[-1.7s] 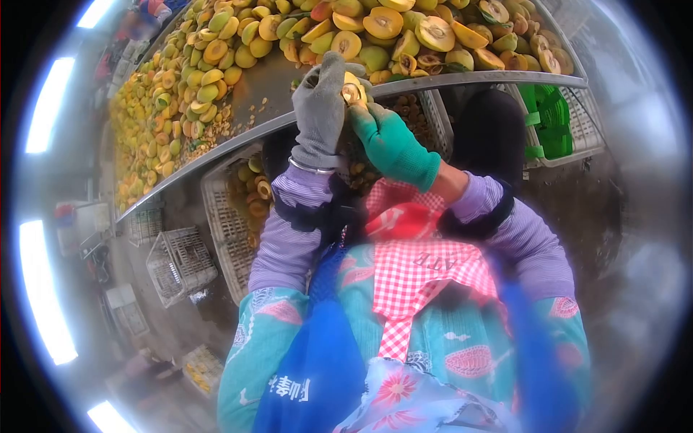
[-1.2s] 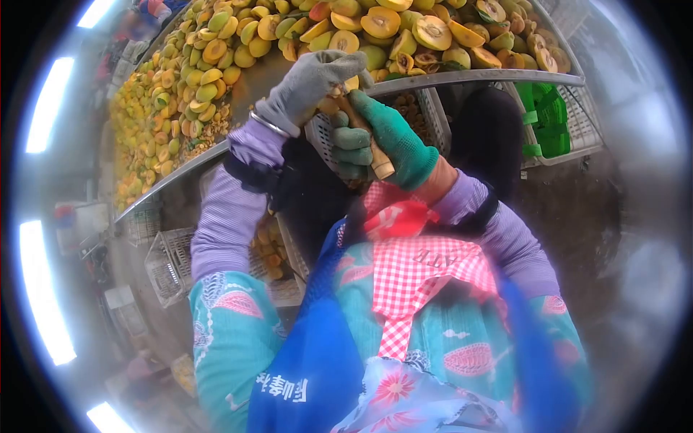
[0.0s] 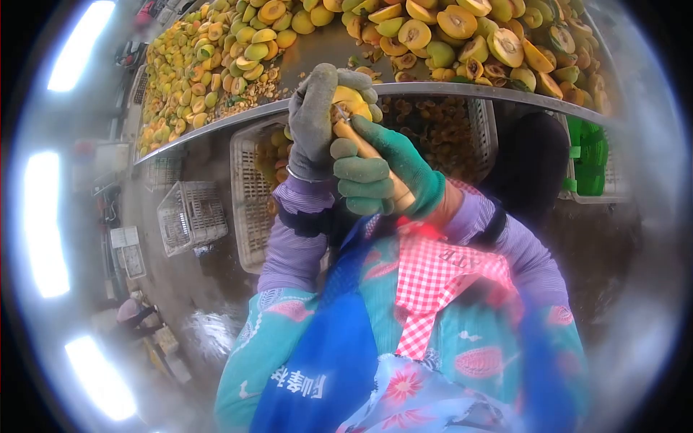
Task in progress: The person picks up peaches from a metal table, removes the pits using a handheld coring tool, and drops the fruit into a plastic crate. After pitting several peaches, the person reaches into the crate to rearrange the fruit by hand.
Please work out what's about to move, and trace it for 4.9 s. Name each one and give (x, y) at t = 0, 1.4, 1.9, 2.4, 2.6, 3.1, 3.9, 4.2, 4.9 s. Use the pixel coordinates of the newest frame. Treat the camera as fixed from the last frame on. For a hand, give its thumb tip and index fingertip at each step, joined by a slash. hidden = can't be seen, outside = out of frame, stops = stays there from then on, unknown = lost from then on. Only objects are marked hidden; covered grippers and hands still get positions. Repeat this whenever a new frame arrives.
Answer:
wooden-handled coring tool: (370, 158) (423, 54) (412, 66) (409, 68) (409, 74) (424, 112) (423, 139) (456, 125) (416, 72)
yellow peach half: (415, 35) (411, 43) (406, 49) (416, 49) (419, 52) (418, 59) (276, 120) hidden hidden
yellow-green peach half: hidden hidden hidden hidden hidden hidden (397, 24) (394, 30) (387, 45)
left hand: (321, 68)/(360, 81) (406, 30)/(412, 27) (383, 16)/(410, 30) (399, 14)/(423, 33) (422, 18)/(434, 45) (446, 33)/(438, 58) (271, 80)/(284, 84) (420, 42)/(409, 27) (392, 42)/(398, 35)
right hand: (355, 116)/(352, 148) (422, 55)/(433, 65) (408, 65)/(412, 84) (408, 71)/(403, 88) (411, 72)/(401, 92) (419, 66)/(403, 92) (417, 100)/(405, 128) (461, 88)/(439, 108) (416, 76)/(421, 90)

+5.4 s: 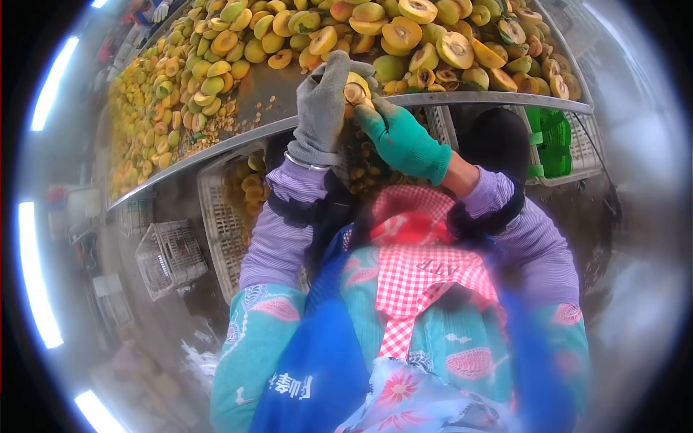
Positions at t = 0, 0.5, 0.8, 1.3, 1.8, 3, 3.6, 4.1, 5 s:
wooden-handled coring tool: (363, 104) (374, 149) (386, 156) (377, 146) hidden (338, 80) (355, 92) (369, 88) (400, 134)
yellow-green peach half: (356, 91) (385, 85) (388, 105) (327, 90) hidden hidden hidden hidden hidden
yellow peach half: (279, 60) (279, 60) (279, 60) (279, 60) hidden (329, 72) (347, 72) (359, 71) (394, 81)
left hand: (350, 62)/(364, 68) (390, 49)/(394, 71) (400, 77)/(398, 95) (301, 62)/(335, 67) (282, 59)/(278, 49) (292, 48)/(333, 47) (332, 38)/(355, 47) (349, 39)/(371, 47) (397, 36)/(411, 74)
right hand: (358, 106)/(361, 117) (376, 94)/(356, 131) (382, 108)/(365, 142) (376, 108)/(369, 147) (404, 118)/(388, 140) (336, 83)/(349, 91) (344, 109)/(340, 96) (357, 96)/(358, 91) (394, 74)/(379, 112)

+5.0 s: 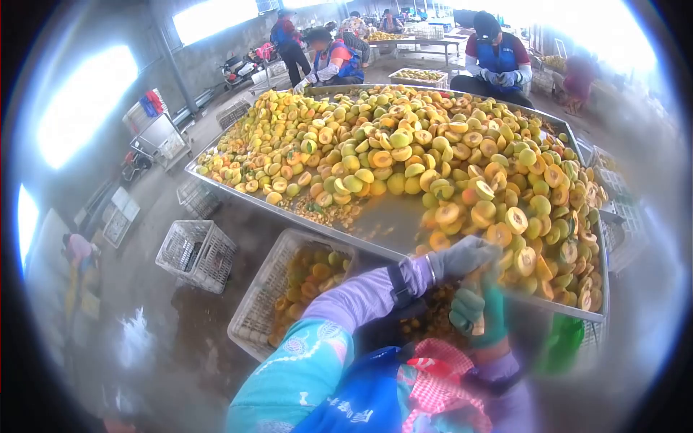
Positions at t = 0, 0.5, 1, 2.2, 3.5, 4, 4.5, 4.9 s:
wooden-handled coring tool: (476, 303) (452, 309) hidden (450, 263) (426, 311) (438, 304) (459, 310) (463, 299)
yellow peach half: (484, 271) (400, 256) hidden hidden hidden hidden hidden hidden
yellow peach half: hidden hidden hidden (450, 256) (426, 275) (393, 261) hidden hidden
left hand: (501, 246)/(496, 271) (412, 241)/(416, 246) (456, 217)/(459, 203) (451, 241)/(457, 240) (418, 246)/(439, 257) (400, 248)/(401, 243) (432, 234)/(432, 211) (426, 234)/(431, 220)
right hand: (490, 269)/(474, 287) (458, 282)/(444, 306) (479, 289)/(462, 297) (448, 270)/(449, 280) (430, 287)/(421, 308) (451, 289)/(438, 314) (471, 284)/(453, 299) (471, 281)/(458, 291)

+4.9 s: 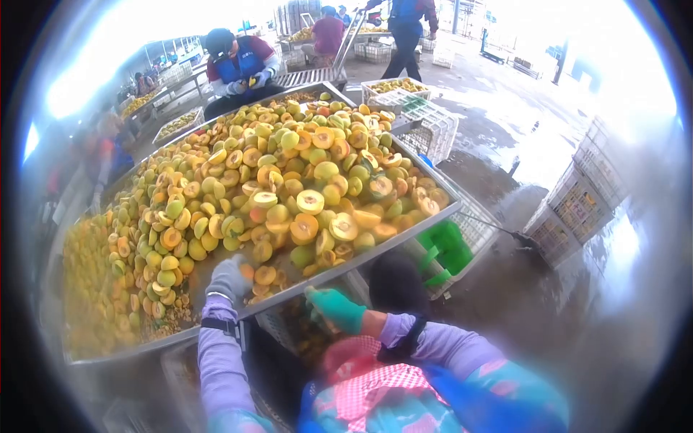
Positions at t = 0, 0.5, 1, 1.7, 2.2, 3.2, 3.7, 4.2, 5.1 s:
wooden-handled coring tool: (316, 303) (281, 289) (285, 293) (312, 313) (316, 313) (304, 329) (300, 349) (324, 312) (282, 295)
orange-yellow peach half: (246, 272) (261, 284) (276, 292) (297, 278) (298, 277) (284, 296) (251, 332) hidden hidden
orange-yellow peach half: hidden hidden hidden hidden hidden hidden (263, 286) (270, 272) (278, 288)
left hand: (247, 275)/(241, 260) (269, 285)/(257, 269) (264, 274)/(273, 269) (284, 251)/(299, 263) (291, 252)/(305, 263) (259, 266)/(287, 279) (225, 316)/(251, 314) (268, 277)/(265, 262) (263, 272)/(283, 272)
right hand: (308, 285)/(307, 300) (285, 296)/(294, 298) (287, 299)/(295, 303) (299, 285)/(298, 314) (310, 280)/(307, 303) (288, 299)/(289, 328) (283, 323)/(293, 346) (310, 292)/(310, 309) (285, 299)/(291, 304)

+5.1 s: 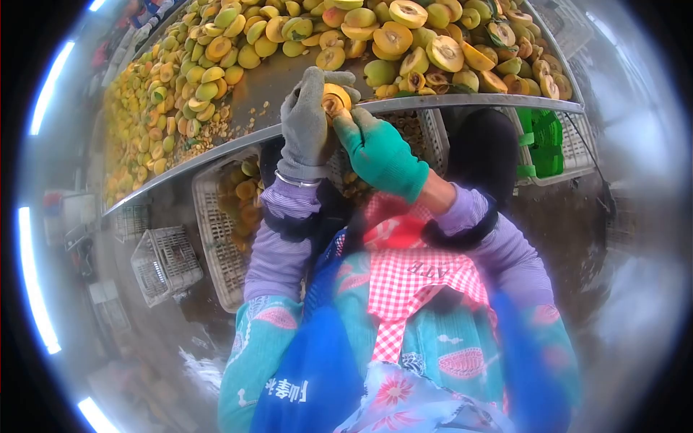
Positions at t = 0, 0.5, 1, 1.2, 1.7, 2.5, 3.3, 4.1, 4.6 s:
wooden-handled coring tool: (338, 111) (365, 150) (401, 157) (386, 151) (343, 92) (372, 155) (359, 167) (402, 141) (379, 82)
orange-yellow peach half: (335, 101) (364, 91) hidden hidden hidden hidden hidden hidden hidden
yellow peach half: (330, 58) (330, 58) (330, 58) (330, 58) (327, 80) (365, 92) (347, 111) hidden hidden
large orange peach half: (392, 39) (392, 39) (392, 39) (392, 39) (392, 39) (392, 39) (392, 39) (392, 39) (360, 71)
left hand: (317, 74)/(347, 80) (366, 55)/(374, 83) (240, 135)/(235, 140) (310, 57)/(301, 52) (331, 70)/(330, 59) (360, 57)/(375, 75) (343, 78)/(360, 100) (384, 27)/(364, 6) (364, 60)/(363, 49)
right hand: (340, 118)/(347, 127) (358, 109)/(347, 136) (368, 135)/(367, 160) (381, 118)/(371, 142) (342, 96)/(352, 109) (366, 103)/(355, 141) (342, 121)/(336, 152) (405, 107)/(388, 129) (381, 86)/(383, 98)

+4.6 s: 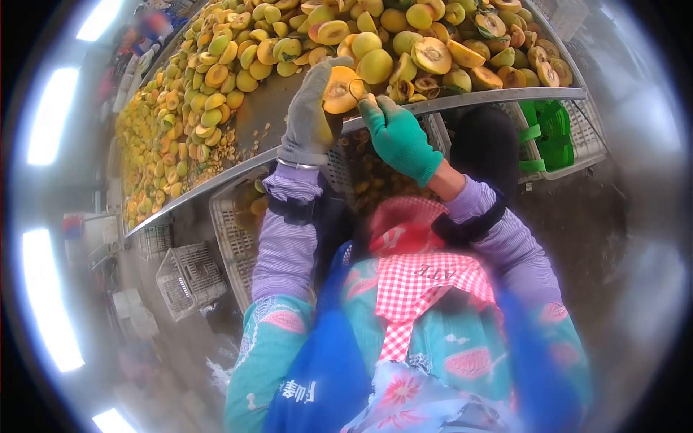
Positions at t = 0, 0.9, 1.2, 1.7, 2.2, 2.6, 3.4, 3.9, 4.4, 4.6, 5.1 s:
wooden-handled coring tool: (363, 97) (359, 122) (354, 127) (356, 129) (372, 152) (382, 162) (350, 190) (360, 202) (392, 195) (385, 185) (330, 124)
large orange peach half: (341, 90) (352, 117) (351, 112) (354, 111) (358, 88) (374, 107) (338, 132) (342, 157) hidden hidden hidden
yellow peach half: hidden (301, 107) (301, 107) (301, 107) (301, 107) (301, 107) (301, 107) (301, 107) (301, 107) (301, 107) (324, 114)
left hand: (342, 79)/(342, 67) (351, 103)/(358, 93) (337, 98)/(348, 92) (332, 86)/(357, 91) (345, 63)/(364, 68) (360, 78)/(390, 89) (311, 100)/(355, 112) (339, 130)/(357, 152) (241, 175)/(238, 175) (278, 102)/(270, 97) (321, 99)/(336, 96)
right hand: (363, 102)/(370, 112) (360, 123)/(359, 140) (352, 126)/(350, 147) (353, 125)/(348, 154) (358, 104)/(355, 133) (377, 120)/(370, 146) (338, 147)/(330, 185) (340, 165)/(342, 201) (373, 154)/(366, 176) (375, 155)/(371, 177) (331, 130)/(342, 139)

